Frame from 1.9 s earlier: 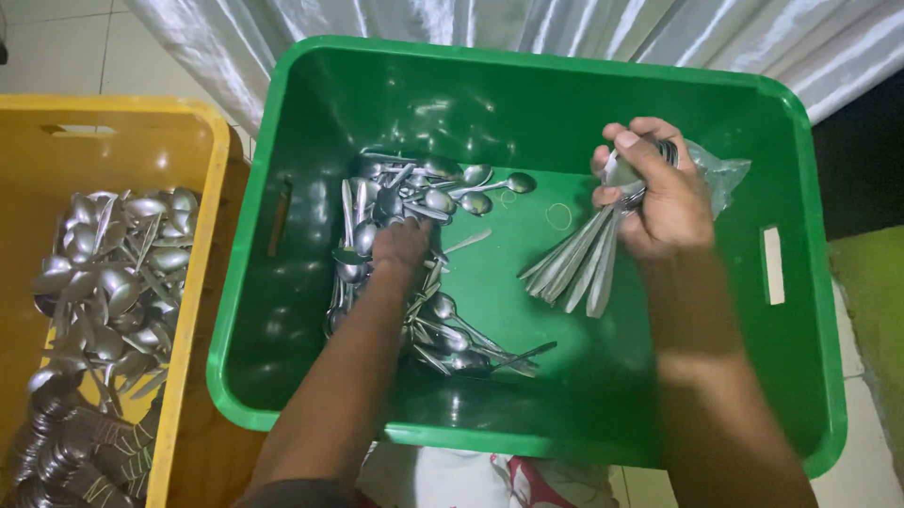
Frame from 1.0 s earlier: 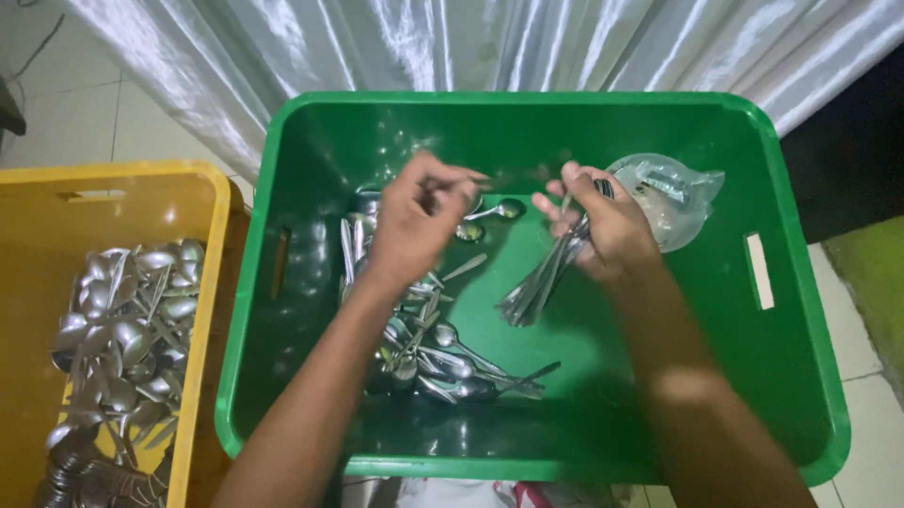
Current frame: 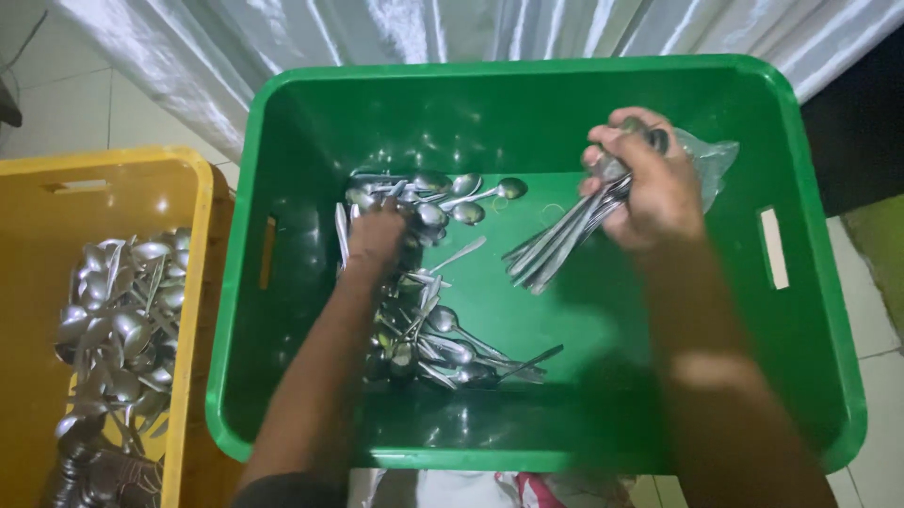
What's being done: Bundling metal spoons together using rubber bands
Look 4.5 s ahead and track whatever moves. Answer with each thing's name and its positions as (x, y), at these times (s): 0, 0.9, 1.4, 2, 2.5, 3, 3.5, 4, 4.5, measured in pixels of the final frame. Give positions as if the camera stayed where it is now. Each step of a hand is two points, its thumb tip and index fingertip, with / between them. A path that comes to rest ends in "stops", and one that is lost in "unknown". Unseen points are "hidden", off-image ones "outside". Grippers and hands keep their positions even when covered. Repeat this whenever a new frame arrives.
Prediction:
bunch of metal spoons: (586, 212) (597, 199) (590, 205) (549, 256) (520, 282) (506, 286) (497, 290) (491, 298) (498, 298)
left hand: (392, 225)/(395, 231) (447, 266)/(441, 243) (434, 253)/(434, 255) (494, 259)/(500, 240) (479, 363)/(421, 220) (497, 243)/(554, 239) (535, 299)/(579, 289) (517, 290)/(514, 282) (532, 313)/(536, 307)
right hand: (609, 136)/(622, 110) (642, 132)/(648, 95) (615, 123)/(626, 112) (578, 166)/(612, 141) (642, 209)/(658, 184) (587, 280)/(581, 272) (525, 331)/(516, 340) (538, 341)/(513, 313) (536, 332)/(525, 313)

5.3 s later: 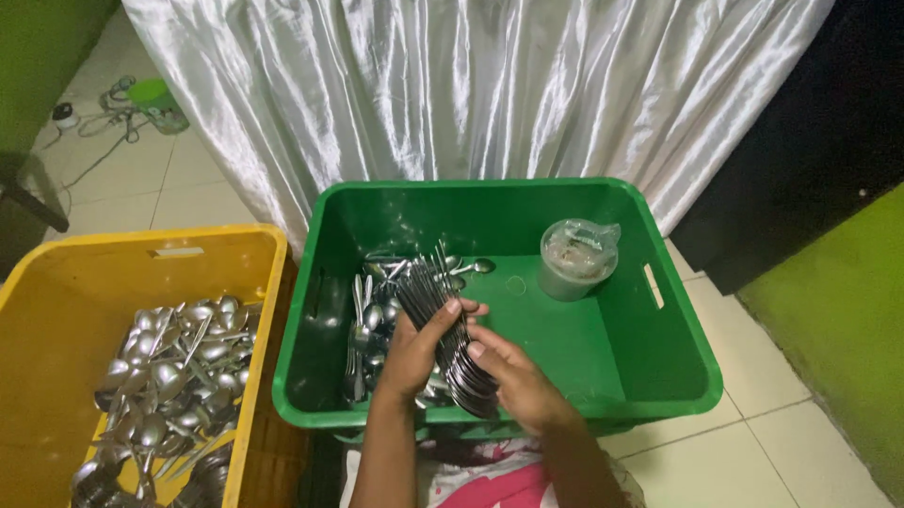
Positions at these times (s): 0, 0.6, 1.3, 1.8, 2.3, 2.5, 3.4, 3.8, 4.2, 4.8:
bunch of metal spoons: (448, 336) (443, 343) (479, 365) (475, 344) (478, 350) (475, 348) (476, 353) (472, 350) (479, 353) (469, 347)
second bunch of metal spoons: hidden hidden hidden hidden (535, 320) (531, 324) (528, 317) (571, 315) (521, 324) (563, 333)
left hand: (453, 307)/(469, 307) (449, 313)/(450, 295) (482, 348)/(496, 374) (487, 335)/(496, 349) (498, 350)/(496, 357) (492, 343)/(495, 351) (490, 344)/(495, 358) (482, 339)/(492, 358) (489, 343)/(504, 361) (472, 340)/(489, 365)
right hand: (478, 346)/(463, 327) (448, 393)/(445, 381) (532, 311)/(480, 249) (506, 311)/(479, 305) (502, 321)/(506, 289) (518, 308)/(506, 295) (500, 310)/(499, 295) (598, 286)/(597, 257) (499, 316)/(489, 297) (572, 290)/(566, 273)

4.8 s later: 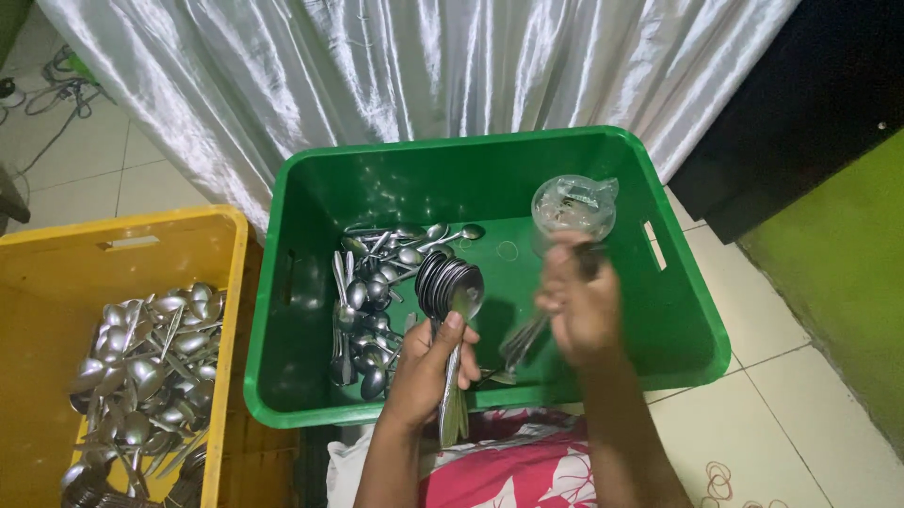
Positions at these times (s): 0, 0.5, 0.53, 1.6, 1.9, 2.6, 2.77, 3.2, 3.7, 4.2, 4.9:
bunch of metal spoons: (451, 325) (457, 330) (457, 330) (449, 336) (446, 337) (453, 341) (457, 339) (471, 339) (440, 339) (470, 342) (466, 347)
second bunch of metal spoons: (554, 303) (543, 292) (544, 292) (540, 300) (560, 315) (563, 304) (543, 332) (531, 310) (567, 324) (525, 317) (516, 322)
left hand: (453, 317)/(474, 342) (474, 332)/(476, 350) (474, 332)/(477, 352) (450, 323)/(474, 344) (445, 322)/(471, 350) (457, 327)/(478, 358) (461, 328)/(484, 358) (474, 327)/(502, 358) (438, 317)/(467, 345) (481, 336)/(495, 360) (476, 340)/(499, 363)
right hand: (562, 256)/(554, 235) (535, 265)/(530, 238) (544, 262)/(537, 237) (564, 264)/(562, 234) (588, 258)/(584, 239) (597, 261)/(600, 237) (532, 291)/(538, 267) (510, 298)/(508, 266) (591, 267)/(597, 234) (521, 295)/(517, 264) (491, 310)/(490, 288)

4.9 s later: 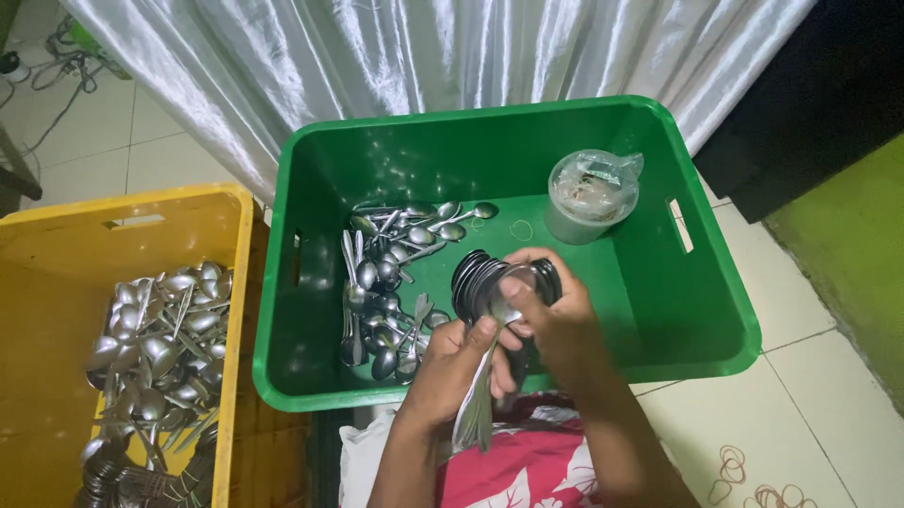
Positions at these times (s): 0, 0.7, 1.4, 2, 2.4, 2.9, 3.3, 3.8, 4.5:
bunch of metal spoons: (480, 327) (455, 328) (476, 332) (467, 325) (459, 322) (471, 324) (466, 322) (475, 324) (460, 327)
second bunch of metal spoons: (534, 303) (576, 320) (590, 315) (557, 298) (562, 319) (550, 308) (565, 302) (550, 323) (574, 319)
left hand: (491, 321)/(514, 345) (458, 308)/(466, 336) (477, 333)/(501, 344) (473, 317)/(500, 326) (466, 312)/(495, 329) (482, 316)/(503, 328) (467, 315)/(492, 325) (473, 317)/(503, 336) (465, 315)/(496, 320)
right hand: (507, 291)/(507, 267) (577, 267)/(586, 241) (609, 272)/(625, 231) (569, 266)/(574, 243) (565, 266)/(573, 239) (538, 270)/(545, 255) (596, 267)/(591, 236) (547, 271)/(556, 247) (582, 261)/(593, 245)

